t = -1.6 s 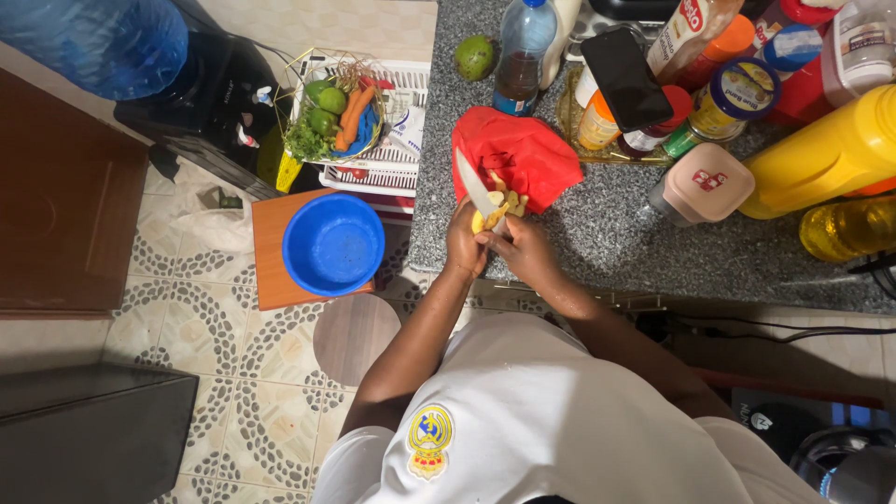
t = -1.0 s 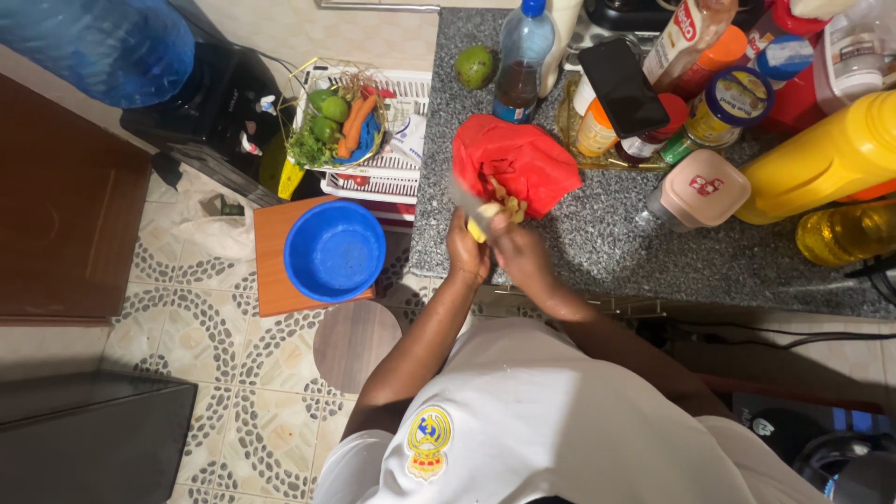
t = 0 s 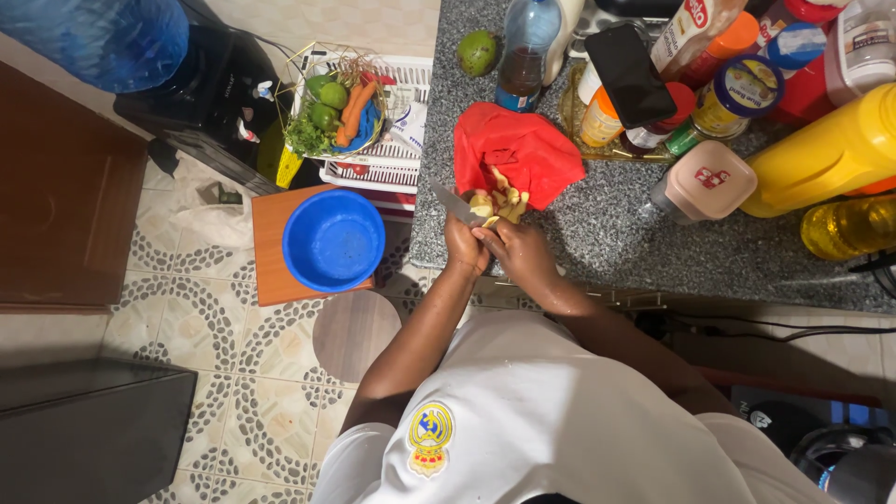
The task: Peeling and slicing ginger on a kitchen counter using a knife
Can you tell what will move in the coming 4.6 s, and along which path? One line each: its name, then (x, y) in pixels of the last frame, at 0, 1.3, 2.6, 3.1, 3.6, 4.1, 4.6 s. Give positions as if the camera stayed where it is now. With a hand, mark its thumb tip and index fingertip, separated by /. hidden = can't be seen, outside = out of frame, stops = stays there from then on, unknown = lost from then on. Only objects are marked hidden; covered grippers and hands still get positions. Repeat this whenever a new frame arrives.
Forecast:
white-handled kitchen knife: (484, 230) (491, 215) (487, 214) (508, 215) (507, 206) (490, 215) (507, 203)
right hand: (479, 234)/(491, 235) (502, 210)/(496, 242) (471, 225)/(495, 238) (518, 193)/(505, 238) (481, 219)/(507, 205) (478, 223)/(499, 217) (484, 224)/(514, 202)

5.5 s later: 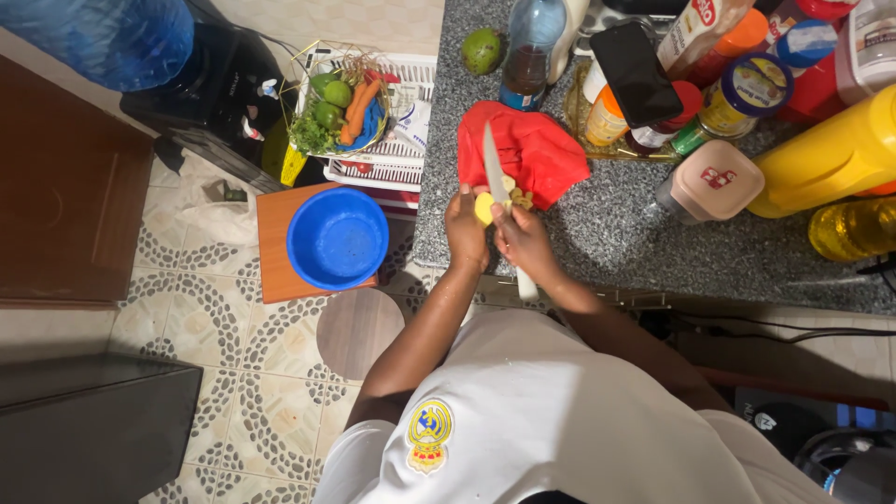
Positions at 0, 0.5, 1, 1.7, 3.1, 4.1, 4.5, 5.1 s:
white-handled kitchen knife: (505, 207) (515, 215) (528, 218) (527, 223) (495, 232) (510, 239) (546, 203) (531, 200)
peeled yellow ginger: (484, 209) (474, 206) (467, 213) (462, 214) (473, 225) (504, 214) (513, 213) (512, 217)
left hand: (464, 186)/(485, 192) (459, 193)/(482, 186) (451, 195)/(475, 192) (448, 199)/(469, 194) (456, 169)/(473, 162) (478, 191)/(514, 195) (509, 197)/(518, 196) (507, 198)/(511, 202)
right hand: (495, 205)/(501, 235) (507, 211)/(505, 228) (517, 202)/(532, 237) (535, 197)/(515, 238) (488, 238)/(486, 234) (505, 211)/(506, 253) (541, 207)/(534, 209) (500, 236)/(529, 205)

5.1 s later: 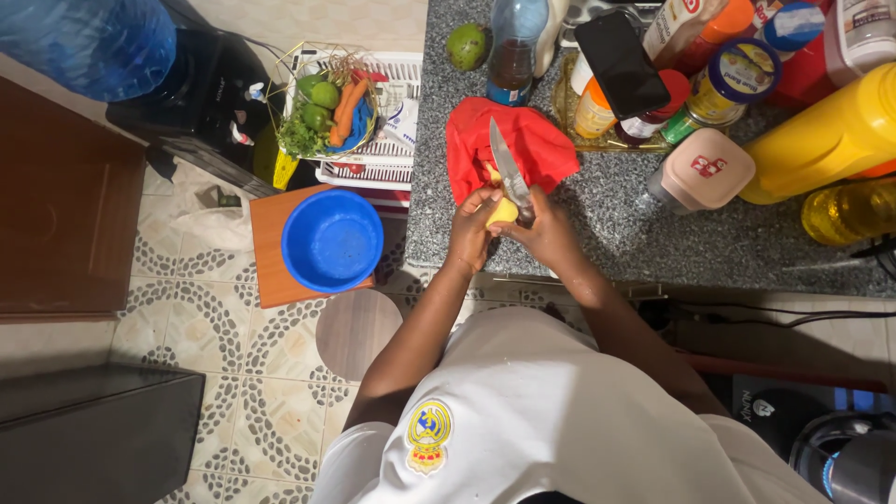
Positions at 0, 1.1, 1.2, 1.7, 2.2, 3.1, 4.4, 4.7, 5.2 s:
white-handled kitchen knife: (521, 195) (501, 215) (495, 219) (488, 234) (501, 216) (512, 198) (495, 240) (480, 237) (531, 223)
peeled yellow ginger: (503, 213) (493, 215) (487, 215) (474, 207) (477, 209) (502, 214) (479, 228) (467, 225) (345, 258)
left hand: (497, 194)/(501, 198) (477, 197)/(489, 197) (471, 189)/(488, 188) (462, 185)/(479, 183) (454, 189)/(483, 189) (490, 194)/(503, 199) (466, 197)/(488, 204) (441, 204)/(471, 212) (328, 249)/(334, 247)
right hand: (491, 232)/(519, 200) (481, 228)/(502, 232) (477, 229)/(496, 236) (476, 226)/(491, 246) (503, 199)/(505, 239) (483, 221)/(516, 218) (469, 203)/(483, 247) (473, 200)/(472, 252) (530, 204)/(525, 236)

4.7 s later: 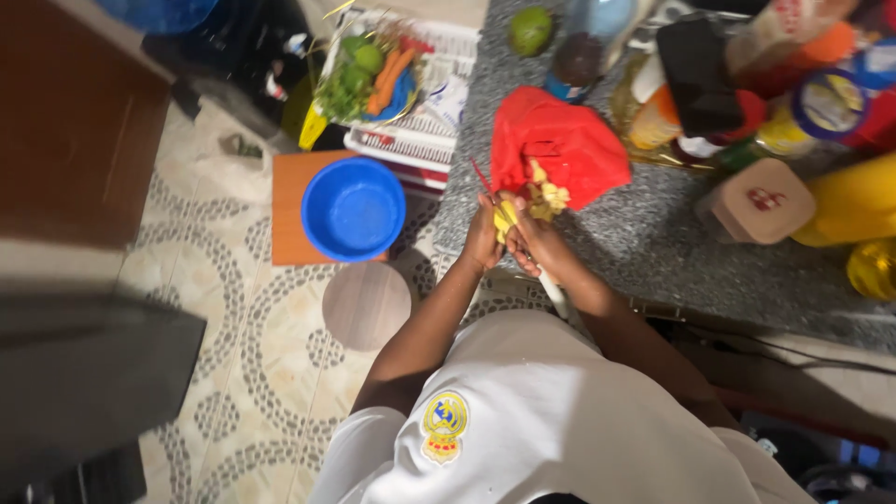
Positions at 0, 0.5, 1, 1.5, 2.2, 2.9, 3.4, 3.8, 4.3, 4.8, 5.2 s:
white-handled kitchen knife: (519, 235) (572, 228) (633, 193) (580, 166) (624, 191) (632, 191) (636, 174) (600, 195) (588, 199) (577, 206) (574, 211)
peeled yellow ginger: (503, 220) (366, 231) (360, 237) (372, 218) stops
brown unpeeled ginger piece: hidden hidden hidden hidden hidden hidden (593, 161) (569, 197) (564, 206) stops
left hand: (482, 195)/(511, 207) (350, 221)/(357, 219) (344, 227)/(351, 225) (447, 157)/(463, 155) (580, 175)/(586, 145) (597, 184)/(597, 158) (583, 175)/(580, 141) (555, 205)/(567, 171) (552, 221)/(564, 183) (550, 220)/(557, 185) (556, 213)/(556, 190)
right hand: (519, 197)/(507, 249) (575, 209)/(564, 240) (640, 190)/(610, 232) (562, 169)/(574, 158) (616, 197)/(617, 190) (625, 196)/(627, 190) (631, 193)/(634, 180) (572, 204)/(584, 202) (552, 226)/(579, 204) (557, 220)/(567, 221) (564, 212)/(571, 216)

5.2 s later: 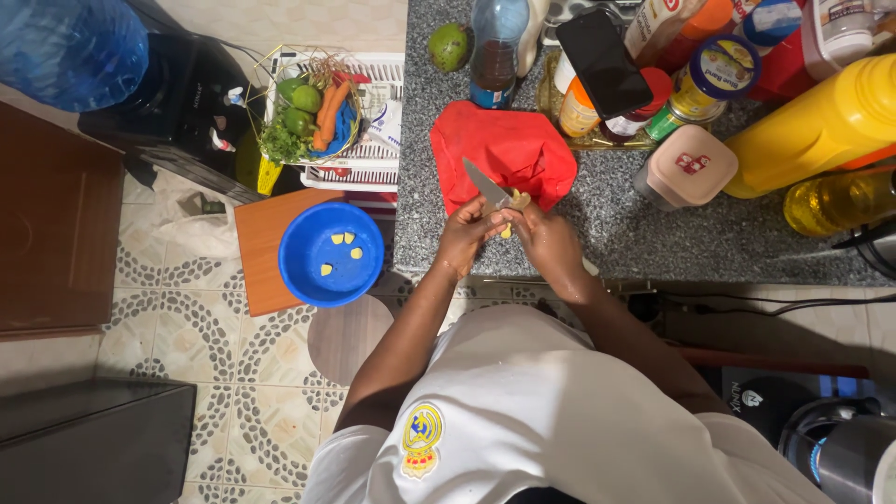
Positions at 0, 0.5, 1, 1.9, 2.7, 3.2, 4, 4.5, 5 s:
white-handled kitchen knife: (515, 211) (529, 202) (521, 207) (567, 207) (512, 209) (484, 219) (497, 213) (486, 205) (501, 206)
brown unpeeled ginger piece: (503, 210) (509, 208) (504, 210) (542, 196) (495, 206) (476, 216) stops
left hand: (502, 216)/(500, 194) (493, 208)/(499, 203) (490, 207)/(494, 204) (499, 175)/(498, 158) (487, 177)/(498, 181) (463, 196)/(476, 197) (468, 193)/(477, 197) (458, 193)/(474, 198) (473, 184)/(486, 188)
right hand: (505, 214)/(514, 216) (505, 230)/(528, 199) (500, 223)/(514, 208) (565, 194)/(561, 228) (494, 221)/(514, 235) (473, 219)/(492, 242) (475, 227)/(495, 206) (481, 215)/(497, 219) (487, 209)/(501, 231)

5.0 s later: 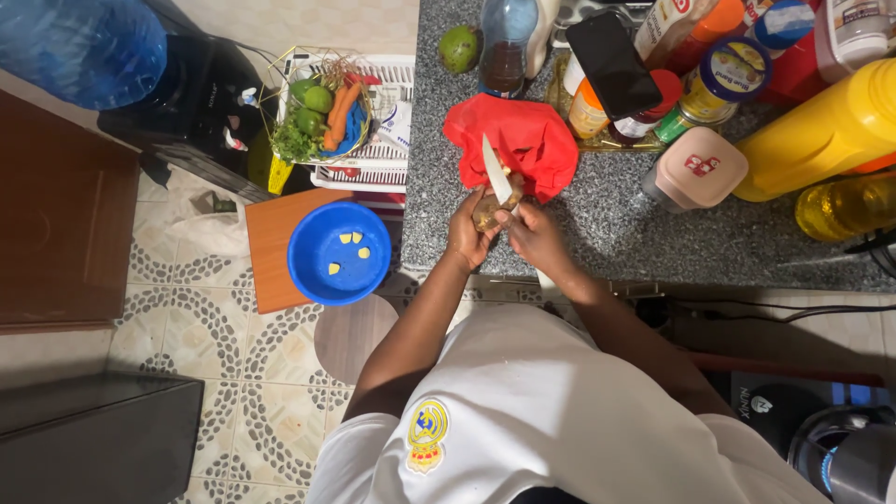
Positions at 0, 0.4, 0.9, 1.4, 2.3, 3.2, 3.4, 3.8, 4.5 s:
white-handled kitchen knife: (511, 209) (497, 216) (488, 226) (490, 229) (511, 216) (504, 217) (501, 218) (488, 226) (492, 227)
left hand: (482, 186)/(496, 191) (471, 186)/(485, 190) (470, 198)/(484, 198) (460, 195)/(480, 191) (477, 187)/(491, 195) (473, 184)/(493, 186) (470, 185)/(489, 185) (469, 197)/(486, 193) (462, 194)/(480, 187)
right hand: (497, 212)/(510, 233) (492, 218)/(503, 243) (480, 231)/(496, 235) (500, 216)/(498, 247) (482, 228)/(500, 216) (494, 220)/(506, 240) (477, 233)/(505, 237) (479, 235)/(498, 240) (476, 236)/(497, 231)

